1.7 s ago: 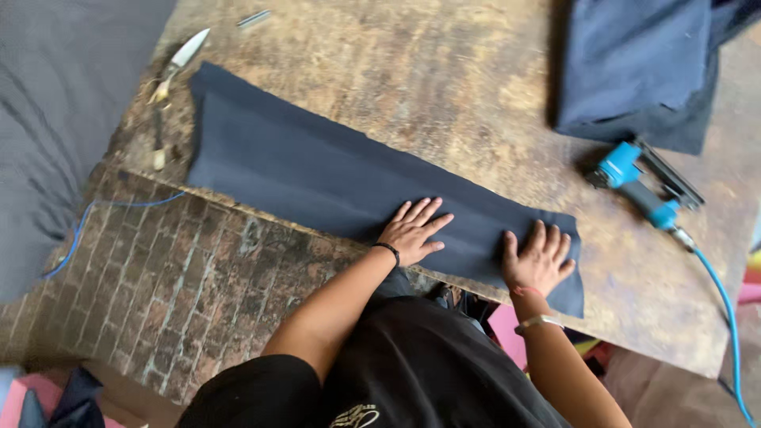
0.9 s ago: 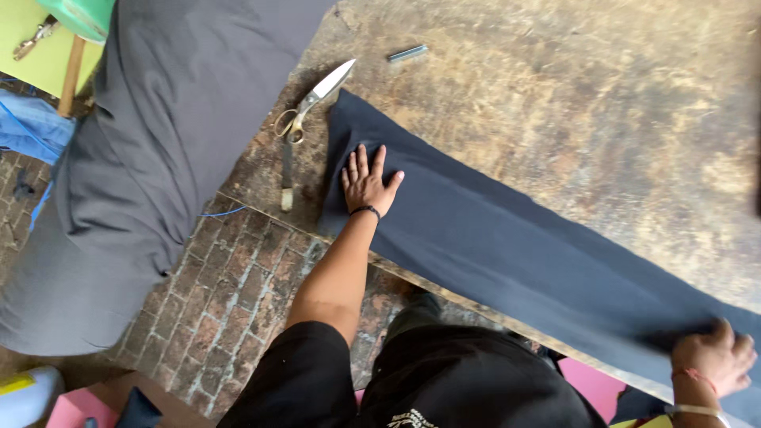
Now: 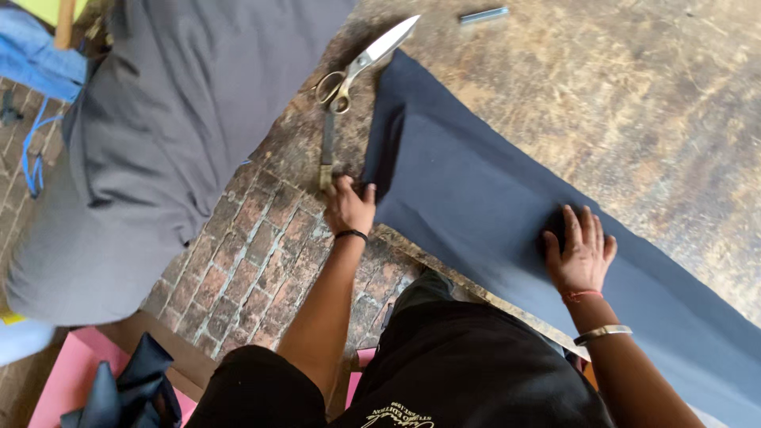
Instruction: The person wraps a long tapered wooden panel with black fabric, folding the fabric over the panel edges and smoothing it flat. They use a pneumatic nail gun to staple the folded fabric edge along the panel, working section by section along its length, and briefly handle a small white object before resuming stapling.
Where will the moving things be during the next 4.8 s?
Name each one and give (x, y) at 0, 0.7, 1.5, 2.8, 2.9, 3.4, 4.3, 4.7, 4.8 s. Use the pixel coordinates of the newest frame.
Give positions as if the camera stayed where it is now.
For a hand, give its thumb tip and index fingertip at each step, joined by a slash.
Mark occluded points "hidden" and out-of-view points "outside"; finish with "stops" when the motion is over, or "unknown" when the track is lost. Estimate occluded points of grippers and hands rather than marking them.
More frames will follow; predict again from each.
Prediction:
long black fabric strip: (523, 220) (544, 216) (546, 224) (510, 256) (510, 256) (510, 256) (507, 302) (514, 301) (548, 286)
left hand: (370, 187)/(350, 183) (379, 179)/(368, 176) (362, 171)/(354, 174) (420, 137)/(413, 113) (415, 140)/(406, 117) (564, 309)/(591, 262) (549, 368)/(589, 310) (555, 326)/(565, 279) (587, 318)/(603, 268)
right hand: (543, 235)/(565, 206) (451, 257)/(460, 201) (441, 245)/(438, 235) (592, 280)/(644, 278) (637, 314)/(694, 327) (714, 365)/outside outside outside outside

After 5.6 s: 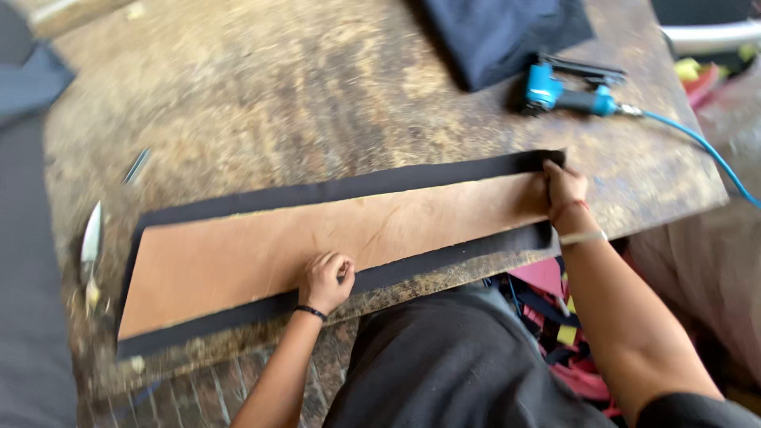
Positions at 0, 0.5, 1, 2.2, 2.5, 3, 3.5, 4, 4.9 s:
long black fabric strip: (339, 188) (340, 196) (316, 200) (318, 195) (316, 197) (318, 197) (311, 197) (313, 196) (320, 198)
blue pneumatic staple gun: (568, 89) (568, 89) (568, 89) (568, 89) (568, 89) (572, 121) (562, 188) (602, 129) (599, 143)
left hand: (348, 264)/(347, 262) (516, 196)/(506, 187) (516, 185)/(494, 186) (515, 200)/(521, 189) (516, 195)/(513, 194) (522, 197)/(509, 189) (511, 202)/(509, 185) (516, 200)/(507, 186) (513, 189)/(490, 185)
right hand: (543, 156)/(543, 159) (543, 160)/(542, 169) (537, 160)/(534, 166) (515, 203)/(514, 197) (549, 151)/(543, 151) (561, 145)/(569, 135) (569, 210)/(580, 204) (589, 159)/(596, 123) (545, 222)/(548, 232)

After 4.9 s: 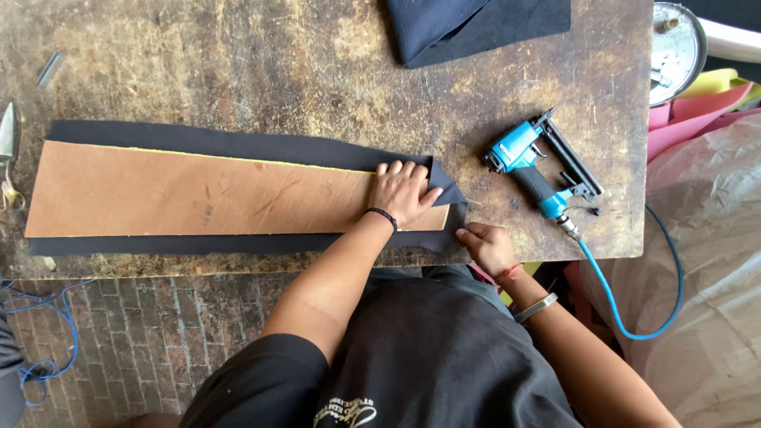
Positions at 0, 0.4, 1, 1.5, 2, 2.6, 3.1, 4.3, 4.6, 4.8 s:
long black fabric strip: (250, 146) (244, 146) (240, 145) (239, 143) (239, 142) (234, 143) stops
blue pneumatic staple gun: (537, 166) (537, 166) (537, 166) (541, 151) (480, 229) (550, 178) (544, 186) (544, 186) (541, 178) (538, 174)
left hand: (440, 190)/(421, 178) (440, 189)/(422, 178) (440, 210)/(431, 159) (437, 212)/(436, 160) (441, 210)/(441, 158) (435, 200)/(452, 181) (440, 206)/(456, 191) (442, 207)/(446, 200) (439, 198)/(441, 192) (441, 192)/(437, 192)
right hand: (462, 232)/(465, 242) (423, 223)/(432, 227) (412, 247)/(424, 219) (526, 180)/(554, 146) (481, 249)/(504, 249) (533, 204)/(562, 168) (458, 200)/(462, 212) (443, 182)/(442, 192) (510, 204)/(554, 167) (522, 196)/(561, 168)

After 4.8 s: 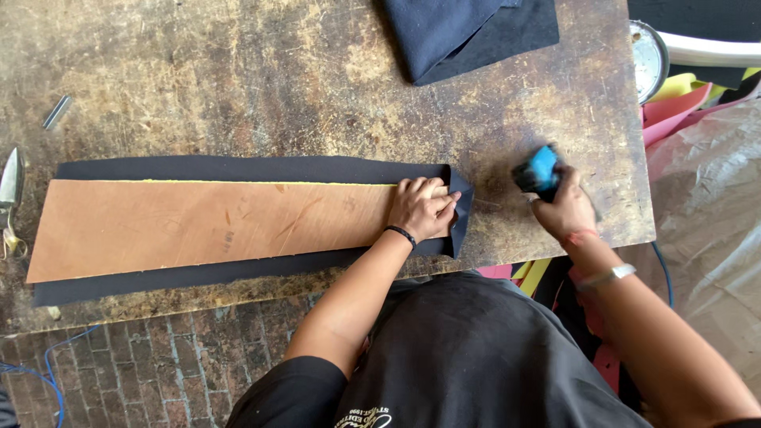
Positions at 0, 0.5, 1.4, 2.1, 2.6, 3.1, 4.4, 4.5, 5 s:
long black fabric strip: (256, 169) (254, 169) (256, 169) (227, 152) (214, 152) (202, 152) (221, 278) (217, 281) (290, 257)
tapered wooden panel: (232, 221) (232, 221) (232, 221) (203, 203) (212, 198) (189, 200) (80, 266) stops
blue pneumatic staple gun: (545, 175) (501, 201) (497, 213) (413, 190) (257, 217) (242, 217) (128, 257) (125, 259) (108, 261)
left hand: (456, 199)/(451, 200) (454, 202)/(454, 201) (455, 197)/(452, 197) (291, 226)/(281, 205) (130, 246)/(105, 246) (115, 248)/(75, 250) (109, 315)/(107, 318) (104, 316)/(102, 318) (161, 269)/(162, 270)
right hand: (531, 197)/(565, 168) (496, 217)/(524, 215) (491, 228)/(517, 222) (416, 210)/(423, 203) (279, 230)/(299, 223) (265, 230)/(292, 221) (172, 261)/(204, 257) (170, 262)/(201, 259) (162, 265)/(190, 258)

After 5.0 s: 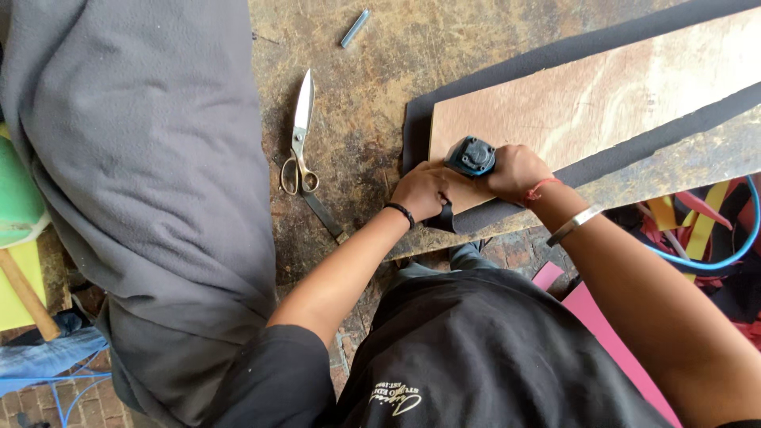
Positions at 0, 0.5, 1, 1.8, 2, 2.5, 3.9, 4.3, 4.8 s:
long black fabric strip: (630, 151) (626, 153) (627, 150) (591, 2) (576, 3) (571, 8) (609, 10) (611, 7) (595, 7)
tapered wooden panel: (601, 101) (601, 101) (601, 101) (611, 34) (587, 43) (570, 56) (606, 84) (611, 80) (590, 86)
blue pneumatic staple gun: (472, 158) (471, 215) (528, 194) (576, 62) (576, 62) (576, 62) (556, 109) (495, 105) (503, 117)
left hand: (443, 194)/(444, 196) (443, 189)/(443, 178) (444, 187)/(444, 176) (409, 117)/(393, 115) (424, 120)/(415, 122) (447, 110)/(467, 124) (473, 115)/(443, 131) (466, 114)/(447, 131) (475, 110)/(449, 129)
right hand: (475, 178)/(494, 172) (477, 233)/(489, 227) (516, 211)/(538, 204) (460, 117)/(457, 129) (406, 105)/(425, 131) (441, 124)/(455, 146) (549, 153)/(567, 137) (495, 140)/(505, 146) (500, 145)/(516, 152)

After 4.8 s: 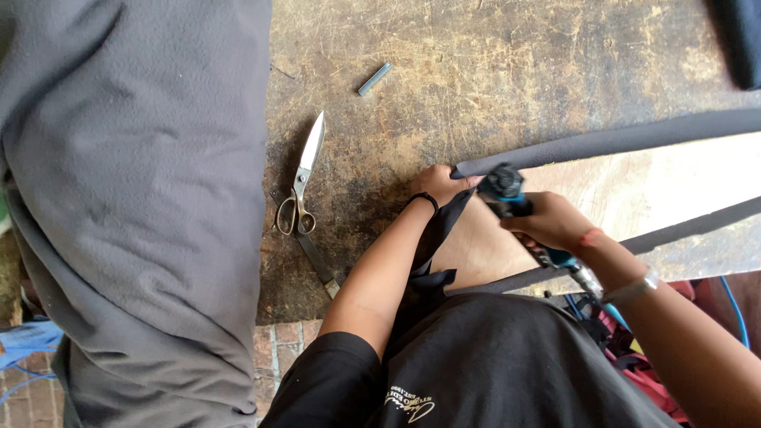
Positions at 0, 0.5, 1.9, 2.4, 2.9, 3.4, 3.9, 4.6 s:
long black fabric strip: (618, 140) (660, 151) (645, 192) stops
tapered wooden panel: (601, 202) (627, 205) (658, 242) stops
blue pneumatic staple gun: (514, 208) (570, 196) (553, 179) stops
white earbud: hidden hidden hidden hidden hidden (494, 273) (505, 282) (483, 299)
white earbud case: hidden hidden hidden hidden (394, 361) (388, 317) (475, 310) (436, 287)
left hand: (482, 179)/(453, 190) (461, 173)/(437, 177) (409, 334)/(407, 357) (398, 342)/(394, 348) (405, 358)/(396, 349) (398, 326)/(382, 303) (500, 327)/(462, 290) (419, 302)/(425, 280)
right hand: (504, 225)/(517, 234) (550, 219)/(558, 183) (466, 263)/(457, 255) unknown

